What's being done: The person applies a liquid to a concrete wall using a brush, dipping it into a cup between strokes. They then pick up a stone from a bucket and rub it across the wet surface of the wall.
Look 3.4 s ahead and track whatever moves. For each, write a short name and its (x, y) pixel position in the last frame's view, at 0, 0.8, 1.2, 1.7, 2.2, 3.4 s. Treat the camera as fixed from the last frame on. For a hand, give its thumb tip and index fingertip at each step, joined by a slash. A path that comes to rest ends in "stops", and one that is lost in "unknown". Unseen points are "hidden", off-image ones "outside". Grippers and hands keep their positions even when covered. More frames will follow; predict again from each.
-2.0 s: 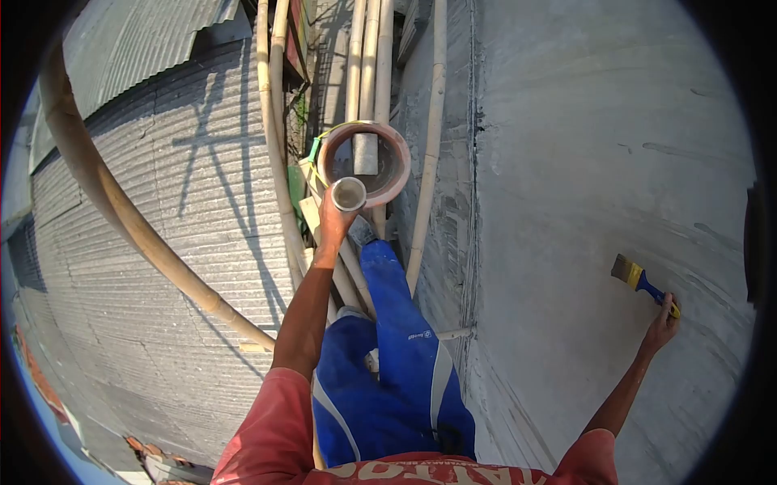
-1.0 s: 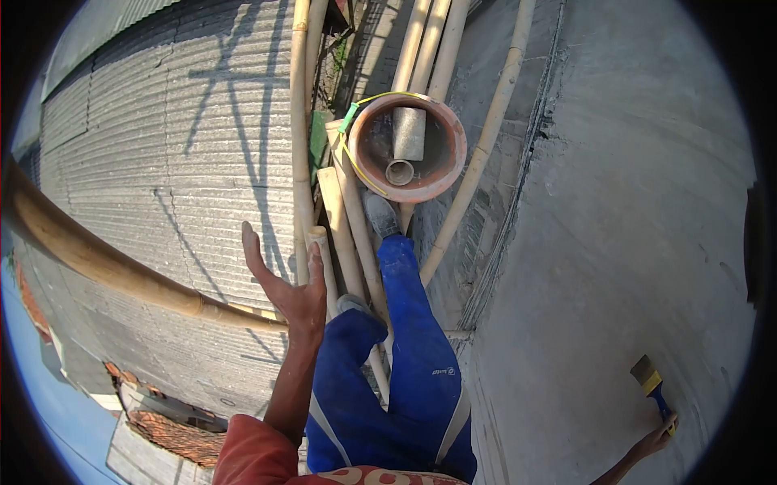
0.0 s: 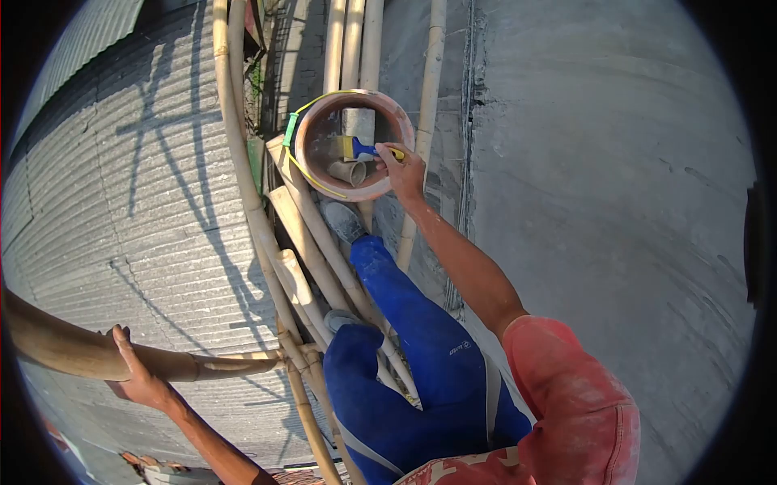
blue and yellow paintbrush: (361, 148) (340, 139) (342, 138) (339, 158) stops
left hand: (115, 327)/(108, 332) (118, 342)/(117, 343) (118, 342)/(120, 344) (118, 347)/(112, 348) (113, 353)/(105, 355) (116, 342)/(120, 349)
right hand: (381, 149)/(381, 150) (348, 135)/(352, 137) (353, 133)/(356, 134) (355, 138)/(372, 133) (348, 127)/(374, 127) (356, 154)/(366, 124)

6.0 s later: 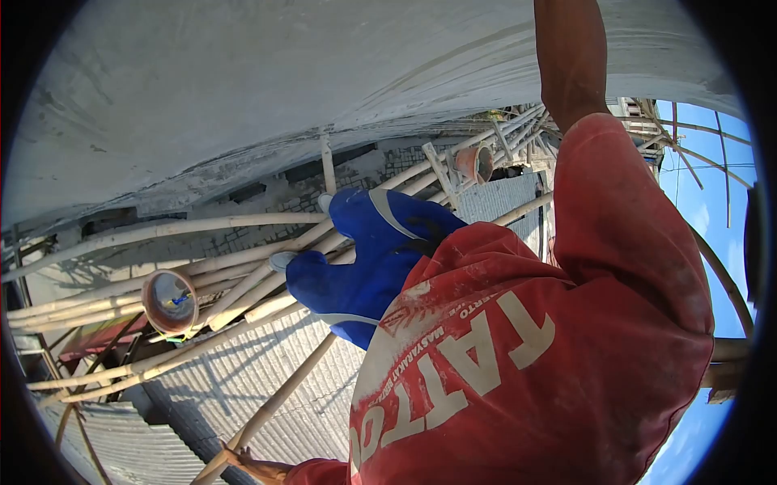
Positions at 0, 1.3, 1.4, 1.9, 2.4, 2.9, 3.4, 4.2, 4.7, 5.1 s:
gray rectangular stone block: hidden (505, 91) (560, 93) hidden hidden hidden hidden hidden hidden hidden

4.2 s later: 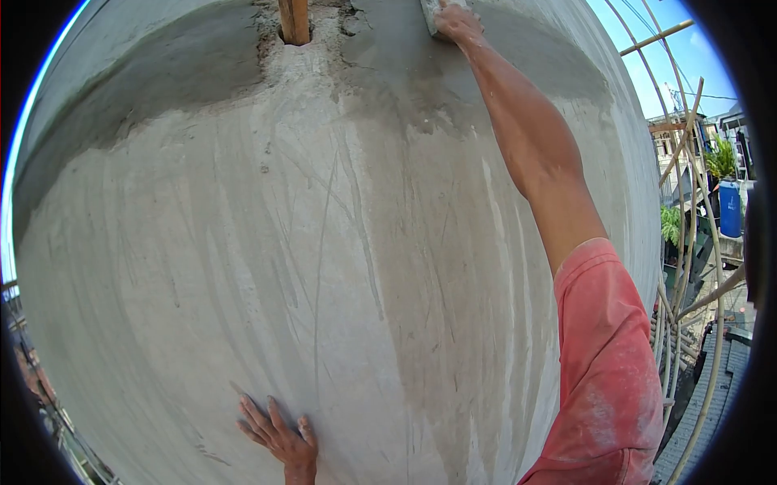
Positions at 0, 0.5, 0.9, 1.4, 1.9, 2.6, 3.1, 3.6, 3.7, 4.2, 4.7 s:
gray rectangular stone block: (442, 15) (461, 14) (390, 18) (533, 70) (550, 81) (572, 110) (540, 77) (539, 95) (554, 90) (548, 75) (369, 62)
right hand: (436, 17)/(442, 9) (457, 15)/(461, 5) (389, 16)/(395, 5) (523, 70)/(527, 58) (546, 81)/(551, 72) (563, 101)/(568, 94) (537, 78)/(540, 66) (541, 95)/(543, 79) (545, 84)/(549, 73) (547, 76)/(551, 66) (392, 79)/(377, 61)

